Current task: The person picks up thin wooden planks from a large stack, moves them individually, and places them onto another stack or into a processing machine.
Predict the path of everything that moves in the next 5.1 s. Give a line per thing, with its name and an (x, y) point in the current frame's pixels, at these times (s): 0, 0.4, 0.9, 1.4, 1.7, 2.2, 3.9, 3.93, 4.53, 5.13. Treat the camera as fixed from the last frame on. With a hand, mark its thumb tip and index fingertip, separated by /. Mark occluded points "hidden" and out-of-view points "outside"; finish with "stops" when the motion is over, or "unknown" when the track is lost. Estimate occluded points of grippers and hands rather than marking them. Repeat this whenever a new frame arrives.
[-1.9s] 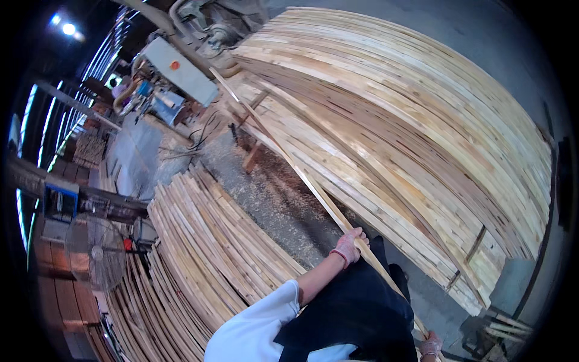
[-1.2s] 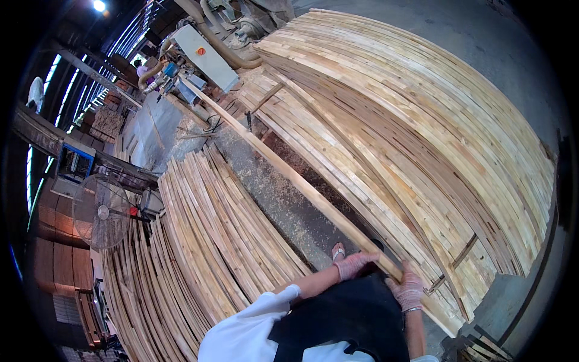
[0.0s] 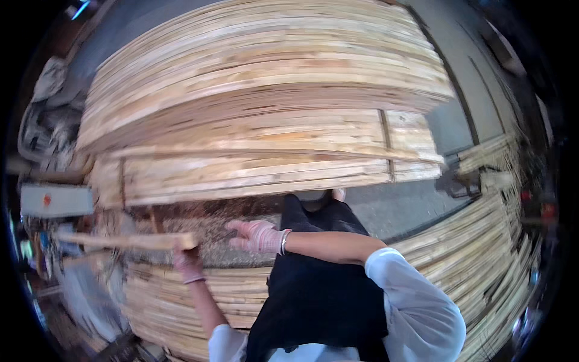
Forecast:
long thin wooden plank: (127, 241) (98, 218) hidden hidden hidden hidden hidden hidden hidden hidden
long thin wooden plank: hidden (306, 176) (298, 152) (241, 190) (223, 205) (221, 240) (106, 217) (106, 217) (106, 217) hidden
long thin wooden plank: hidden hidden hidden hidden hidden hidden (284, 180) (284, 180) (271, 159) (246, 196)
left hand: (173, 240)/(181, 233) (203, 236)/(214, 231) (268, 217)/(278, 220) (274, 194)/(284, 193) (279, 204)/(280, 206) (251, 219)/(256, 220) (201, 227)/(207, 225) (212, 223)/(219, 222) (261, 223)/(269, 224) (261, 210)/(279, 204)
right hand: (236, 241)/(235, 226) (336, 183)/(341, 185) (381, 160)/(381, 161) (411, 230)/(407, 220) (420, 246)/(419, 237) (402, 209)/(398, 198) (329, 184)/(334, 186) (338, 180)/(342, 182) (378, 163)/(378, 160) (434, 260)/(437, 245)

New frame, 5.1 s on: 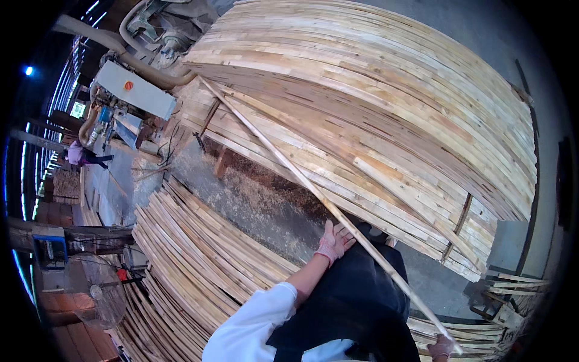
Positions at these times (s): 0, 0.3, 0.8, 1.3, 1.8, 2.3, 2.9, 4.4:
long thin wooden plank: (321, 197) (351, 195) (351, 195) (365, 217) (378, 223) (345, 226) (252, 218) (195, 122)
left hand: (329, 219)/(346, 223) (327, 208)/(343, 209) (345, 226)/(352, 234) (378, 216)/(373, 219) (359, 223)/(374, 226) (360, 235)/(380, 241) (243, 194)/(243, 195) (309, 242)/(321, 251)
right hand: (426, 347)/(436, 337) (409, 329)/(411, 324) (417, 284)/(420, 278) (404, 322)/(408, 320) (464, 338)/(476, 327) (482, 317)/(489, 314) (457, 304)/(463, 288) (419, 240)/(426, 240)

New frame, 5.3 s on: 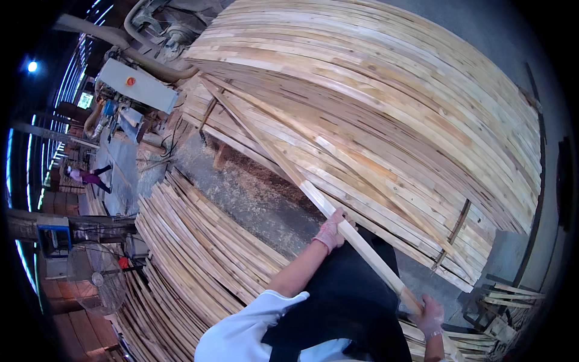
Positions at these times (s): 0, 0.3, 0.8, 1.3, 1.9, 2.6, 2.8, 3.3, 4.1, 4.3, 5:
two-tone wooden plank: (312, 192) (296, 205) (268, 221) (222, 201) (203, 167) (157, 121) (157, 121) (157, 121) hidden hidden hidden
long thin wooden plank: (348, 163) (348, 163) (348, 163) (348, 163) (348, 163) (381, 184) (374, 182) (334, 175) (318, 258) (302, 264) (214, 229)
left hand: (342, 208)/(346, 213) (331, 225)/(333, 227) (305, 233)/(312, 234) (310, 250)/(320, 248) (273, 215)/(278, 217) (300, 239)/(312, 247) (310, 239)/(319, 246) (323, 220)/(334, 226) (304, 217)/(312, 225) (285, 223)/(296, 231) (241, 194)/(246, 190)
right hand: (413, 315)/(424, 301) (406, 351)/(419, 339) (425, 315)/(438, 300) (417, 310)/(425, 306) (282, 224)/(290, 223) (417, 242)/(419, 243) (433, 241)/(434, 239) (410, 292)/(419, 284) (437, 345)/(443, 346) (435, 326)/(445, 326) (432, 306)/(446, 288)

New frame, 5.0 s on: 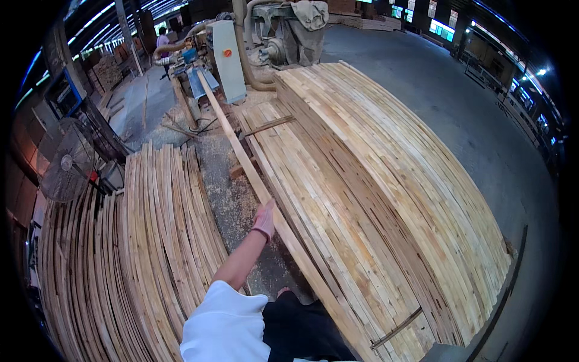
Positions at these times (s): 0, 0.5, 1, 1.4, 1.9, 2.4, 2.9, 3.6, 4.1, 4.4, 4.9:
long thin wooden plank: (267, 201) (239, 152) (249, 131) (249, 131) hidden hidden hidden hidden hidden hidden hidden
bundle of wooden planks: hidden hidden hidden hidden hidden (438, 287) (438, 287) (438, 297) (426, 303) (415, 316) (400, 305)
left hand: (271, 199)/(271, 201) (289, 227)/(295, 234) (278, 215)/(291, 227) (291, 247)/(297, 259) (332, 303)/(335, 314) (387, 297)/(386, 300) (422, 311)/(418, 297) (435, 306)/(452, 290) (418, 320)/(433, 305) (398, 335)/(409, 331) (398, 336)/(406, 329)
right hand: (372, 361)/(385, 354) (309, 272)/(327, 262) (328, 274)/(328, 273) (322, 351)/(329, 354) outside outside (407, 361)/(403, 361) (443, 340)/(441, 340) (431, 347)/(428, 347) outside outside

